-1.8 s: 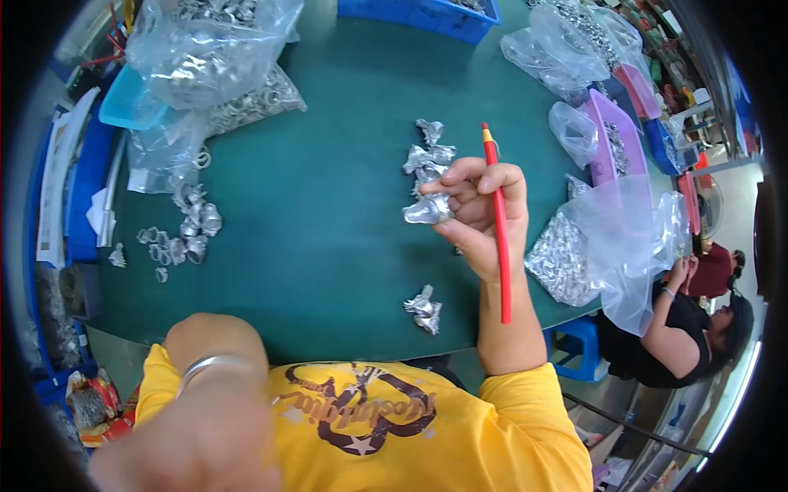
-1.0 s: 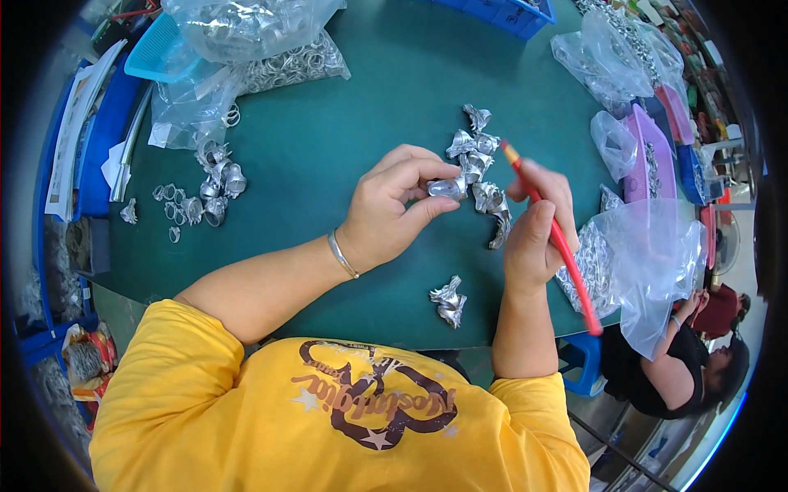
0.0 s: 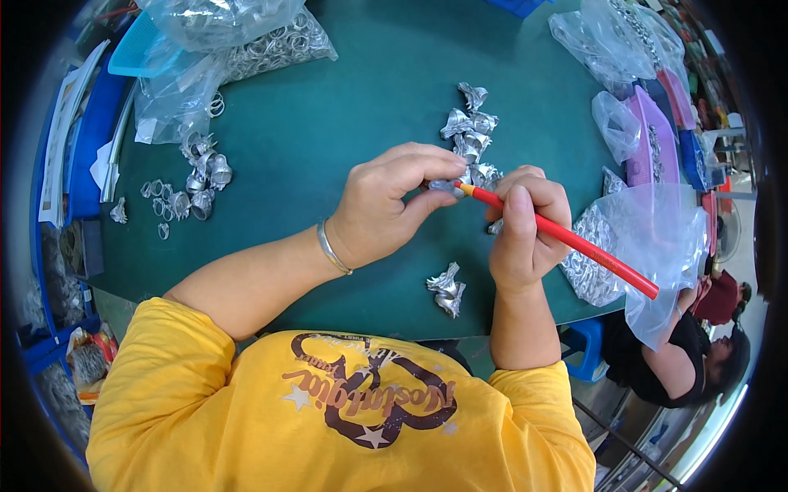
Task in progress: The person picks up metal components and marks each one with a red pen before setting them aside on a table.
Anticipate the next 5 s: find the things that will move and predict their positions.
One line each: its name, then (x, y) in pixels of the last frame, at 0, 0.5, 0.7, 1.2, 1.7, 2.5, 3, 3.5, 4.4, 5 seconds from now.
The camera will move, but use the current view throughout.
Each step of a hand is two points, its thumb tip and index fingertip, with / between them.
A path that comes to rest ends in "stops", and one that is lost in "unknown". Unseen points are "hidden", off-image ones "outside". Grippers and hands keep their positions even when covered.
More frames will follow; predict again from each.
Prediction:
red marking pencil: (558, 232) (577, 230) (569, 232) (571, 226) (579, 210) (598, 206) (469, 216) (502, 207) (530, 246) (528, 250)
silver metal ring: (446, 186) (444, 175) (443, 172) (447, 170) (459, 170) hidden hidden hidden hidden hidden
silver metal ring: hidden hidden hidden hidden hidden (454, 158) (405, 183) (409, 186) (404, 197) (404, 196)
left hand: (448, 193)/(462, 168) (443, 190)/(448, 160) (443, 187)/(446, 156) (448, 180)/(453, 152) (444, 179)/(445, 173) (456, 165)/(457, 151) (415, 204)/(411, 166) (416, 205)/(412, 177) (413, 212)/(413, 183) (414, 214)/(411, 187)
right hand: (508, 190)/(508, 193) (548, 187)/(539, 191) (538, 189)/(531, 195) (538, 180)/(535, 181) (556, 158)/(546, 151) (581, 151)/(571, 144) (429, 195)/(442, 172) (463, 167)/(474, 128) (457, 202)/(471, 211) (454, 203)/(469, 212)

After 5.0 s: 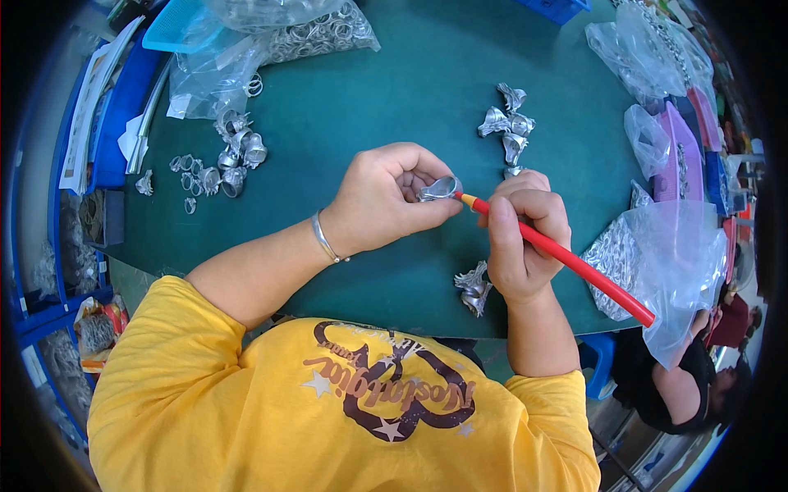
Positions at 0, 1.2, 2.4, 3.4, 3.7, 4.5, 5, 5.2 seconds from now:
red marking pencil: (558, 252) (538, 232) (544, 203) (558, 265) (554, 264) (502, 233) (505, 228) (534, 222)
silver metal ring: (438, 189) (459, 178) hidden hidden hidden hidden hidden hidden
silver metal ring: (494, 122) (494, 122) (467, 143) (433, 189) (435, 199) (442, 202) (460, 192) (446, 144)
silver metal ring: (513, 148) (513, 148) (496, 150) (498, 142) stops
left hand: (447, 208)/(446, 181) (450, 190)/(453, 162) (459, 157)/(476, 112) (437, 209)/(446, 172) (447, 214)/(451, 181) (448, 219)/(446, 171) (438, 203)/(441, 181) (419, 160)/(415, 160)
right hand: (490, 199)/(503, 209) (506, 177)/(526, 176) (517, 152)/(529, 144) (505, 217)/(507, 217) (493, 214)/(501, 214) (459, 204)/(491, 180) (476, 192)/(503, 198) (525, 171)/(548, 182)

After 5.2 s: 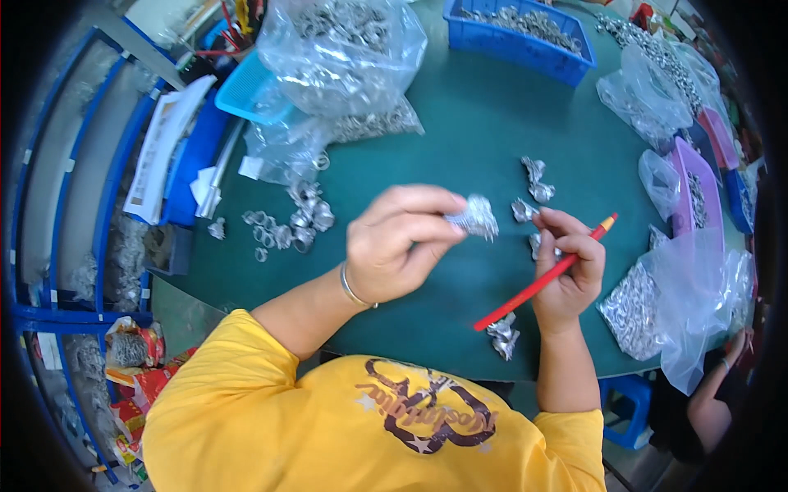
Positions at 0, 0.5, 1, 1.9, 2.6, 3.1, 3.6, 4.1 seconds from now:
red marking pencil: (549, 274) (590, 258) (579, 285) (569, 295) (546, 286) (539, 281) (543, 281) (603, 278)
silver metal ring: (523, 210) (523, 210) (484, 243) (480, 253) (482, 243) (484, 236) (490, 242) hidden
left hand: (456, 229)/(452, 230) (513, 199)/(521, 172) (480, 260)/(485, 234) (478, 264)/(486, 242) (482, 264)/(482, 230) (477, 256)/(473, 223) (477, 259)/(473, 253) (355, 24)/(346, 17)
right hand: (541, 233)/(558, 240) (598, 214)/(612, 221) (536, 232)/(539, 209) (505, 256)/(515, 263) (517, 239)/(524, 223) (500, 244)/(517, 229) (506, 238)/(520, 236) (598, 208)/(604, 215)

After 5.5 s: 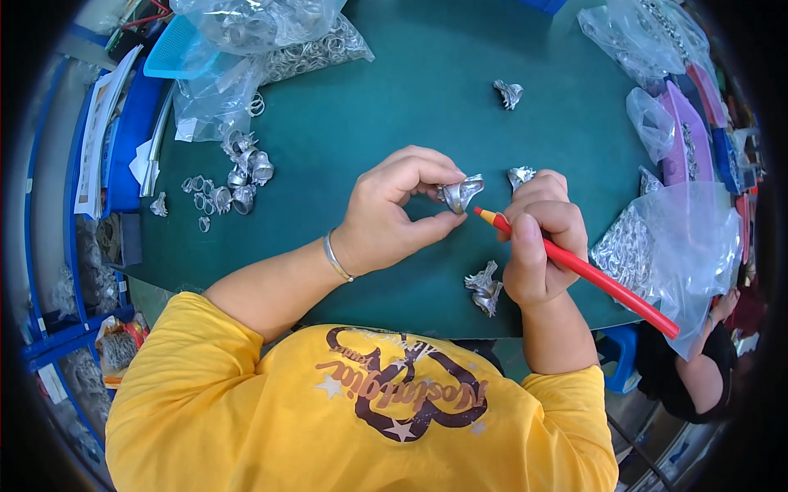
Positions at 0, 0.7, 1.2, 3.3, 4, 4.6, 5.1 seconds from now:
red marking pencil: (579, 266) (572, 258) (582, 255) (613, 204) (548, 222) (577, 240) (581, 233)
silver metal ring: (507, 93) (507, 93) (507, 93) (507, 93) (440, 193) (444, 198) (444, 204)
left hand: (452, 216)/(460, 180) (455, 219)/(466, 189) (458, 223)/(466, 191) (476, 27)/(465, 0) (456, 206)/(454, 180) (451, 210)/(455, 182) (446, 215)/(448, 158)
right hand: (511, 216)/(519, 219) (496, 207)/(507, 210) (503, 206)/(514, 212) (599, 131)/(606, 134) (505, 154)/(506, 119) (501, 200)/(509, 204) (504, 196)/(510, 202)

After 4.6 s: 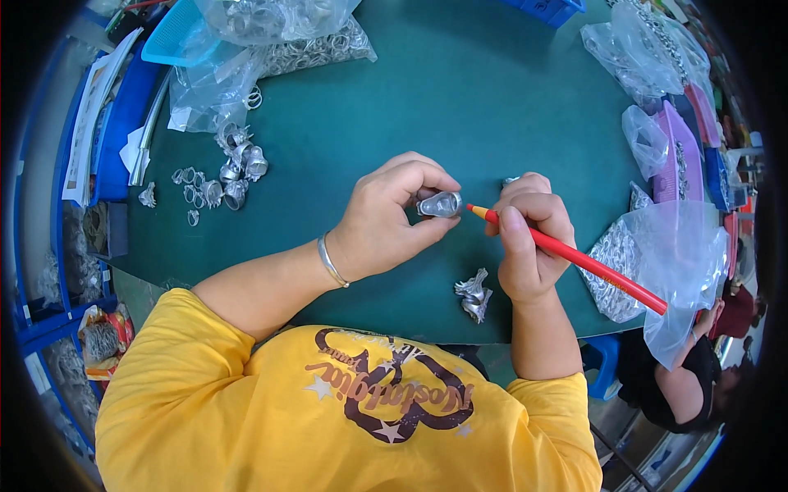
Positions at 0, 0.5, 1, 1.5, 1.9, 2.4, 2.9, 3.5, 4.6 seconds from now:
red marking pencil: (570, 253) (574, 247) (571, 268) (585, 252) (605, 226) (630, 223) (653, 228) (500, 233) (571, 272)
silver metal ring: (440, 204) (440, 210) (446, 216) (446, 204) (446, 190) (437, 128) hidden hidden hidden
silver metal ring: (510, 182) (510, 182) (510, 182) (510, 182) (510, 182) (510, 182) (510, 182) (451, 177) (454, 190)
left hand: (445, 217)/(451, 189) (440, 222)/(447, 165) (440, 218)/(458, 141) (449, 225)/(453, 151) (442, 175)/(452, 171) (429, 152)/(409, 150) (504, 168)/(513, 144) (451, 200)/(458, 191) (454, 201)/(454, 171)
right hand: (497, 210)/(505, 214) (501, 206)/(506, 212) (506, 229)/(515, 231) (526, 205)/(527, 211) (562, 176)/(556, 181) (596, 168)/(585, 174) (631, 168)/(620, 169) (476, 194)/(492, 178) (517, 218)/(527, 225)

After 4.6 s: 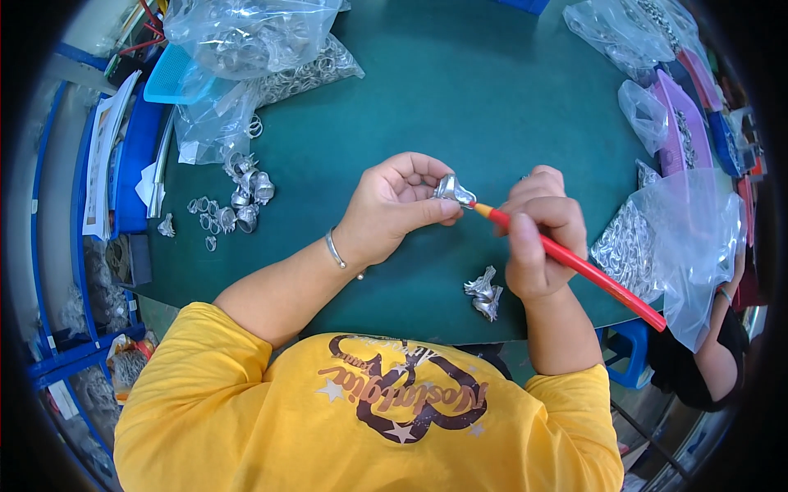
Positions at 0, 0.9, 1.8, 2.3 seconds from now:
red marking pencil: (571, 260) (573, 249) (571, 227) (629, 211)
silver metal ring: (454, 192) (452, 194) (417, 128) hidden
left hand: (451, 203)/(449, 173) (453, 214)/(449, 171) (396, 138)/(385, 117) (526, 182)/(519, 169)
right hand: (510, 211)/(520, 217) (510, 198)/(519, 206) (551, 167)/(571, 172) (628, 145)/(648, 146)

